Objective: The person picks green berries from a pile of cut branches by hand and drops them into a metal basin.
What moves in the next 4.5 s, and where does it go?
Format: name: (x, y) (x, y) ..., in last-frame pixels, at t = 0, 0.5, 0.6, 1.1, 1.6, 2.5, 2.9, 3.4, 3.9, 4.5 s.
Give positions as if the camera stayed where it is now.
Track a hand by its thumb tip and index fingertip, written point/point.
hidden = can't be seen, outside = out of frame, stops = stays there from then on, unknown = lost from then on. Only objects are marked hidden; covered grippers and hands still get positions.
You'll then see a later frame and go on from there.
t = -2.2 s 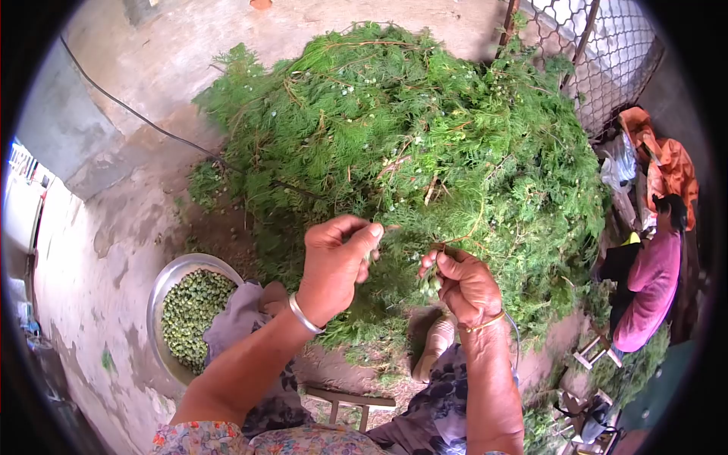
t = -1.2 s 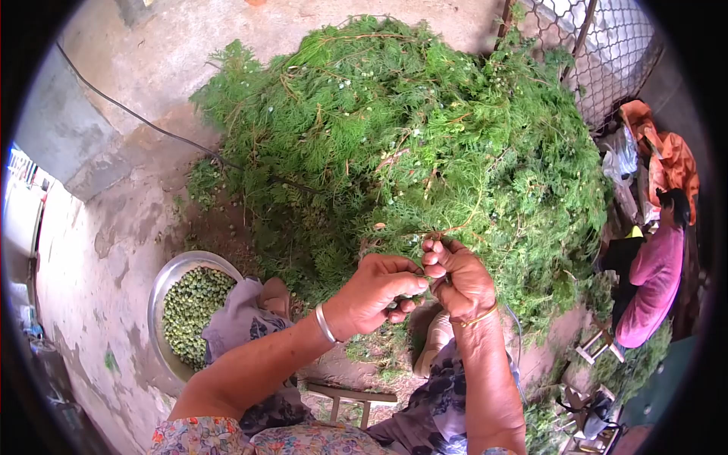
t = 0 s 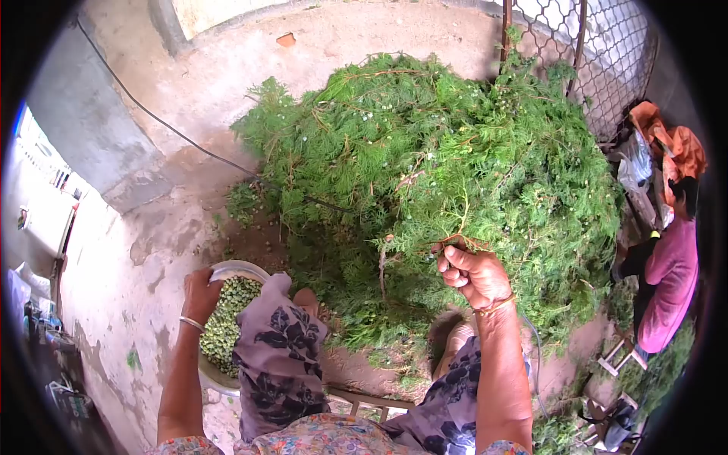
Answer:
long forked cypress branch: (432, 239) (429, 250) (434, 249) (440, 273) (423, 332) (463, 362) (458, 389) (455, 379) (443, 365) (439, 364)
left hand: (222, 286)/(215, 276) (403, 265)/(400, 259) (405, 256)/(402, 257) (399, 296)/(420, 293) (332, 394)/(330, 345) (407, 438)/(413, 429) (376, 397)/(384, 386) (376, 397)/(370, 372) (380, 393)/(354, 393) (364, 387)/(359, 392)
right hand: (449, 248)/(438, 248) (456, 269)/(441, 268) (463, 269)/(440, 266) (441, 323)/(434, 314) (447, 352)/(449, 352) (467, 376)/(463, 376) (471, 386)/(458, 395) (460, 385)/(446, 393) (444, 391)/(443, 405) (442, 390)/(435, 403)

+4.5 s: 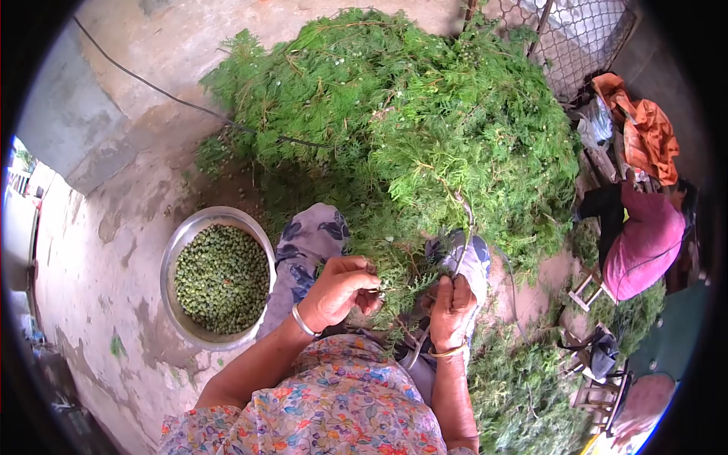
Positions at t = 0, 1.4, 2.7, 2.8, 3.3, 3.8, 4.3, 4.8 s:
long forked cypress branch: (438, 250) (437, 255) (433, 247) (430, 248) (453, 251) (437, 253) (451, 269) (437, 250)
left hand: (376, 277)/(371, 283) (384, 300)/(379, 307) (421, 291)/(423, 271) (420, 291)/(422, 269) (351, 272)/(357, 285) (387, 297)/(380, 305) (254, 256)/(256, 249) (347, 281)/(351, 267)
right hand: (445, 276)/(441, 291) (445, 275)/(443, 288) (427, 297)/(432, 288) (422, 298)/(427, 288) (453, 277)/(457, 269) (442, 282)/(444, 272) (469, 285)/(477, 278) (450, 292)/(452, 283)

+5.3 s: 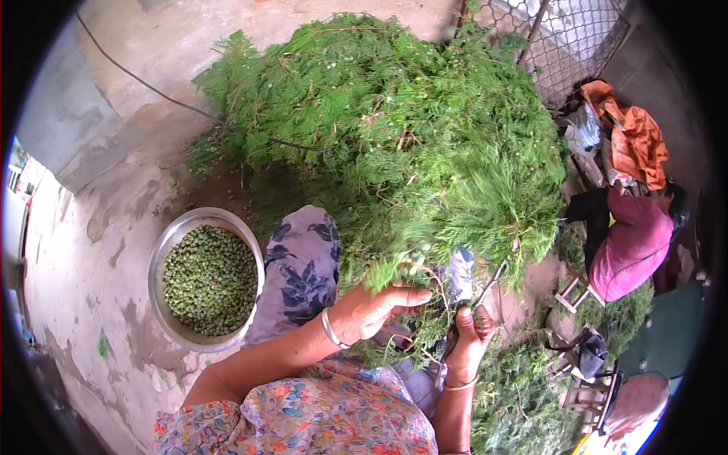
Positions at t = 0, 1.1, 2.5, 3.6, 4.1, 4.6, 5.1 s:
long forked cypress branch: (455, 273) (421, 299) (422, 306) (423, 307) (398, 289) (406, 304) (408, 306)
left hand: (426, 290)/(426, 273) (393, 297)/(393, 294) (380, 300)/(385, 289) (385, 327)/(385, 302) (387, 324)/(383, 318) (338, 302)/(343, 303) (376, 303)/(375, 310)
right hand: (467, 307)/(467, 307) (409, 305)/(424, 294) (412, 325)/(424, 332) (415, 325)/(417, 314) (421, 327)/(422, 314) (427, 326)/(433, 323) (411, 320)/(422, 322)

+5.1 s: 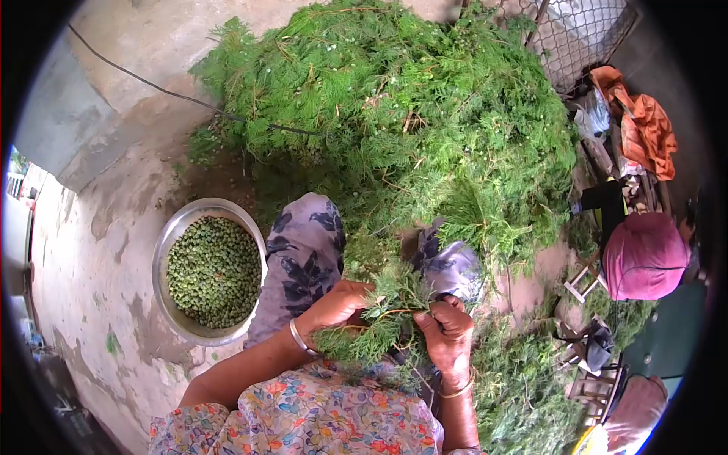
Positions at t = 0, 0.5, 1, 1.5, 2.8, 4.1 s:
long forked cypress branch: (415, 301) (417, 307) (419, 311) (424, 305) (424, 314) (420, 324)
left hand: (380, 298)/(381, 305) (404, 314)/(383, 313) (386, 310)/(372, 306) (348, 275)/(351, 281) (417, 305)/(421, 297) (410, 274)/(416, 279)
right hand: (418, 316)/(429, 319) (416, 320)/(426, 322) (419, 323)/(426, 320) (433, 319)/(443, 321) (431, 322)/(444, 329) (418, 341)/(425, 333)

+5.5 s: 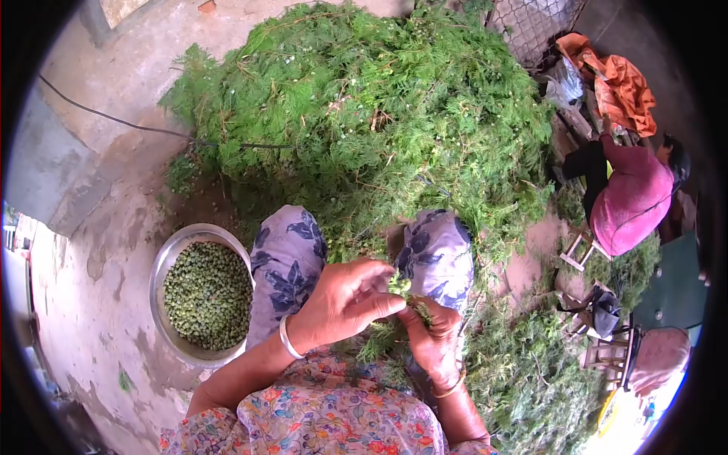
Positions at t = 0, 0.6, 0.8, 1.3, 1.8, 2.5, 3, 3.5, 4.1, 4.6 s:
long forked cypress branch: (404, 324) (396, 331) (406, 324) (425, 318) (403, 198) (348, 175) (441, 178) hidden hidden hidden
left hand: (394, 301)/(389, 277) (345, 275)/(350, 273) (230, 236)/(236, 227) (225, 251)/(218, 239) (378, 249)/(372, 211) (321, 165)/(333, 140) (294, 197)/(305, 189) (322, 232)/(326, 236) (357, 165)/(358, 167) (375, 195)/(373, 181)
right hand: (401, 307)/(400, 299) (394, 325)/(390, 316) (431, 312)/(433, 305) (479, 302)/(481, 293) (474, 244)/(474, 225) (391, 273)/(399, 272) (471, 248)/(460, 262) (589, 387)/(590, 383) (546, 218)/(542, 213) (446, 134)/(443, 137)

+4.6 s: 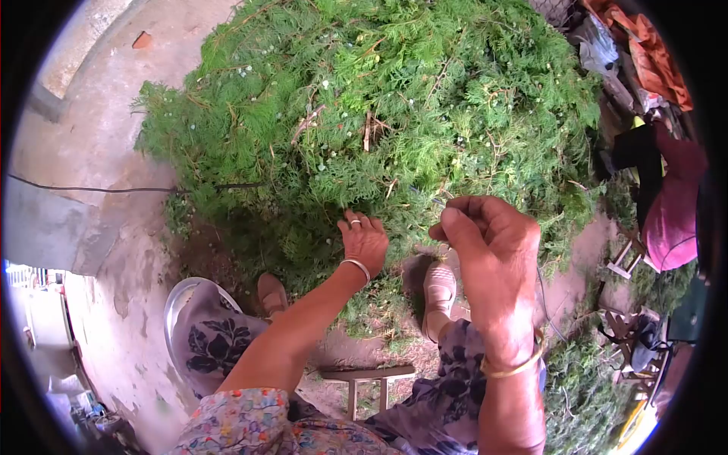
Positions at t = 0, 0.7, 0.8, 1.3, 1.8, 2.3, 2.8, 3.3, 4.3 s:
thin cypress twig: (370, 214) (351, 231) (343, 248) (329, 235) (426, 114) (458, 167) (361, 197) (327, 205) (344, 223)
left hand: (373, 243)/(370, 223) (305, 198)/(304, 198) (286, 179)/(290, 182) (203, 139)/(216, 136) (223, 171)/(199, 136) (305, 197)/(294, 174) (350, 225)/(314, 209) (322, 219)/(313, 220) (302, 172)/(303, 181)
right hand: (451, 211)/(448, 210) (440, 211)/(436, 212) (422, 216)/(421, 208) (352, 262)/(342, 236) (425, 154)/(433, 168) (427, 168)/(403, 186) (354, 243)/(356, 259) (346, 244)/(349, 247) (358, 272)/(368, 276)

